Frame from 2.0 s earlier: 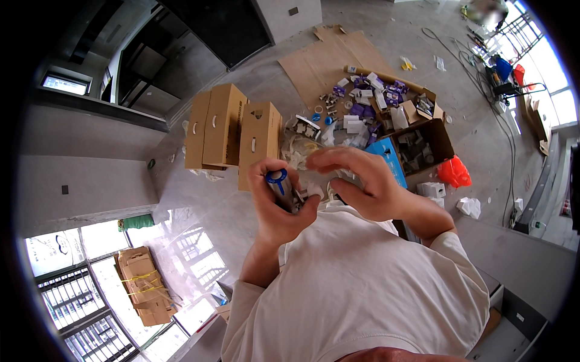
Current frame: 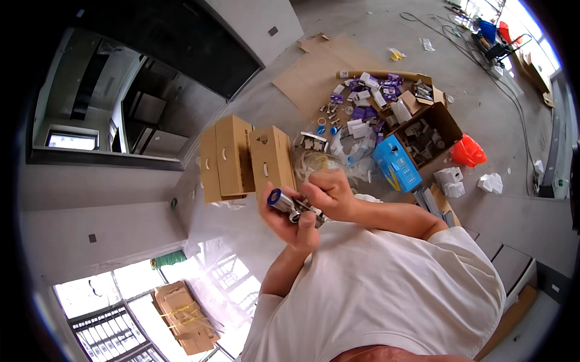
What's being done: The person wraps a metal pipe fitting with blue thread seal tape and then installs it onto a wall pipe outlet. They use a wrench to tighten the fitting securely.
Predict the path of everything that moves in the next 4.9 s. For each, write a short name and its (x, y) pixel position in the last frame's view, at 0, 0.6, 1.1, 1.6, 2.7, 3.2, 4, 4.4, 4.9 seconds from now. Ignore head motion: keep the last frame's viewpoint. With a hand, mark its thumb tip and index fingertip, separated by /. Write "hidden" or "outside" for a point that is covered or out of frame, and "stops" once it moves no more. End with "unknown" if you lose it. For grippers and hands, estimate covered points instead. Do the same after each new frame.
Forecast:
metal angle valve with blue caps: (295, 207) (307, 230) (301, 214) (288, 212) (301, 224) (316, 237) (298, 220) (298, 216) (303, 215)
left hand: (308, 217)/(267, 185) (297, 210)/(324, 197) (319, 229)/(271, 182) (294, 226)/(270, 173) (322, 216)/(289, 225) (278, 205)/(308, 189) (280, 212)/(278, 195) (304, 220)/(285, 200) (262, 204)/(292, 183)
right hand: (303, 188)/(321, 195) (317, 228)/(345, 208) (309, 230)/(333, 202) (322, 231)/(326, 193) (316, 202)/(325, 211) (322, 234)/(340, 214) (319, 217)/(331, 206) (318, 206)/(326, 207) (322, 216)/(333, 202)

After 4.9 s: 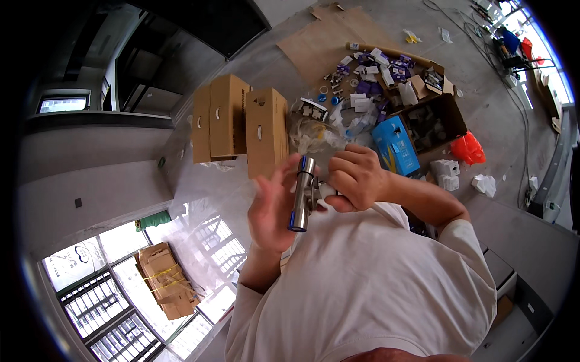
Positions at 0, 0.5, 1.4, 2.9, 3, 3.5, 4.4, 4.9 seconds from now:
metal angle valve with blue caps: (303, 194) (290, 188) (289, 202) (288, 191) (290, 196) (305, 212) (189, 269) (158, 256)
left hand: (258, 179)/(293, 155) (297, 198)/(261, 158) (313, 207)/(281, 182) (306, 194)/(281, 169) (308, 197)/(282, 176) (293, 196)/(285, 205) (184, 272)/(184, 260) (154, 251)/(154, 254)
right hand: (323, 197)/(338, 182) (322, 185)/(323, 178) (310, 188)/(313, 180) (314, 206)/(328, 179) (315, 205)/(327, 183) (302, 180)/(308, 190) (188, 265)/(187, 253) (157, 249)/(159, 244)

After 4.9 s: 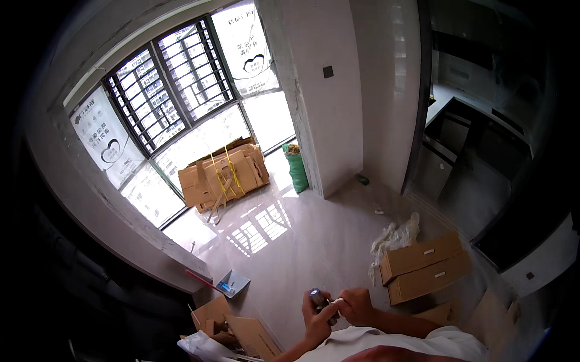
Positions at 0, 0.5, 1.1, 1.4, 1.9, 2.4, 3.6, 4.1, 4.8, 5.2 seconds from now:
metal angle valve with blue caps: (323, 303) (312, 228) (229, 185) (220, 172) (212, 163) (182, 174) (134, 202) (130, 210) (142, 230) (142, 256)
left hand: (334, 304)/(323, 296) (319, 217)/(311, 214) (239, 181)/(231, 181) (226, 167)/(222, 171) (214, 155)/(209, 158) (183, 165)/(173, 170) (134, 199)/(135, 200) (128, 206)/(127, 210) (141, 229)/(139, 232) (141, 257)/(141, 258)
right hand: (334, 303)/(342, 304) (315, 236)/(315, 242) (247, 174)/(248, 176) (231, 169)/(235, 166) (217, 158)/(222, 162) (186, 173)/(191, 175) (137, 198)/(142, 198) (132, 210)/(133, 207) (143, 234)/(143, 228) (140, 251)/(143, 255)

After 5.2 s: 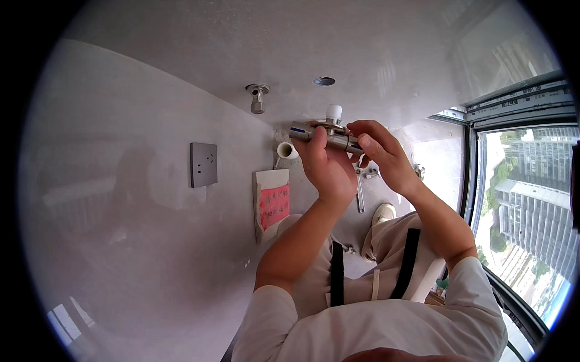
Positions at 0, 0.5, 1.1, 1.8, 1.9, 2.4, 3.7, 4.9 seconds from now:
metal angle valve with blue caps: (329, 137) (328, 108) (325, 101) (327, 95) (328, 95) (323, 95) (333, 95) (328, 98)
left hand: (314, 130)/(317, 126) (334, 119)/(319, 105) (328, 108)/(318, 94) (333, 104)/(319, 91) (334, 104)/(319, 92) (331, 103)/(324, 92) (336, 104)/(300, 92) (337, 106)/(291, 92)
right hand: (363, 133)/(350, 132) (346, 122)/(345, 109) (344, 110)/(343, 98) (346, 104)/(343, 92) (347, 104)/(344, 92) (329, 115)/(339, 100) (343, 96)/(352, 90) (355, 102)/(363, 87)

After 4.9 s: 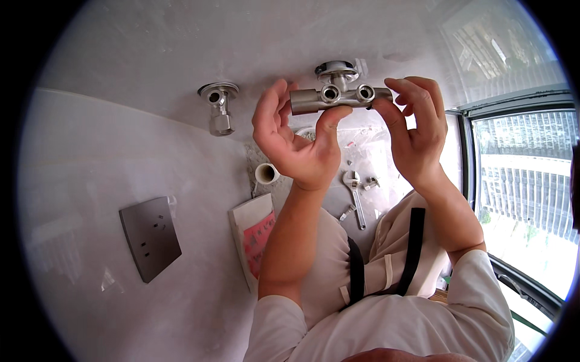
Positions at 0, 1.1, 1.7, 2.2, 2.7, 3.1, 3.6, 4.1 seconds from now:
metal angle valve with blue caps: (337, 95) (350, 81) (336, 92) (322, 95) (330, 72) (329, 83) (325, 89) (324, 91)
left hand: (350, 108)/(275, 90) (337, 100)/(269, 88) (342, 100)/(285, 91) (329, 100)/(306, 107) (311, 101)/(295, 101) (310, 99)/(289, 97) (322, 106)/(326, 116) (324, 73)/(312, 82)
right hand: (377, 100)/(390, 78) (331, 95)/(376, 104) (370, 82)/(338, 102) (366, 98)/(375, 98) (346, 92)/(340, 62) (350, 90)/(357, 73) (363, 86)/(372, 84) (376, 99)/(382, 95)

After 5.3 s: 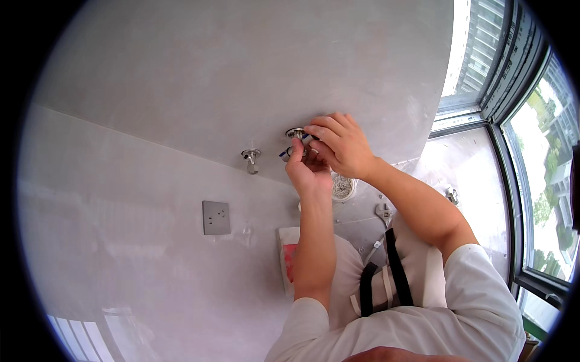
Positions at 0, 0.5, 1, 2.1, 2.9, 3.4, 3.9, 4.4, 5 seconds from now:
left hand: (291, 140)/(303, 137) (303, 139)/(292, 146) (306, 144)/(287, 147) (288, 134)/(302, 141) (288, 151)/(324, 152) (287, 136)/(306, 143) (300, 133)/(298, 143) (304, 141)/(290, 146) (282, 141)/(305, 135)
right hand: (317, 140)/(309, 126) (331, 132)/(328, 121) (324, 139)/(318, 131) (334, 133)/(330, 129) (331, 134)/(325, 129) (336, 130)/(331, 127) (332, 132)/(329, 128) (331, 130)/(326, 126) (322, 140)/(308, 126)

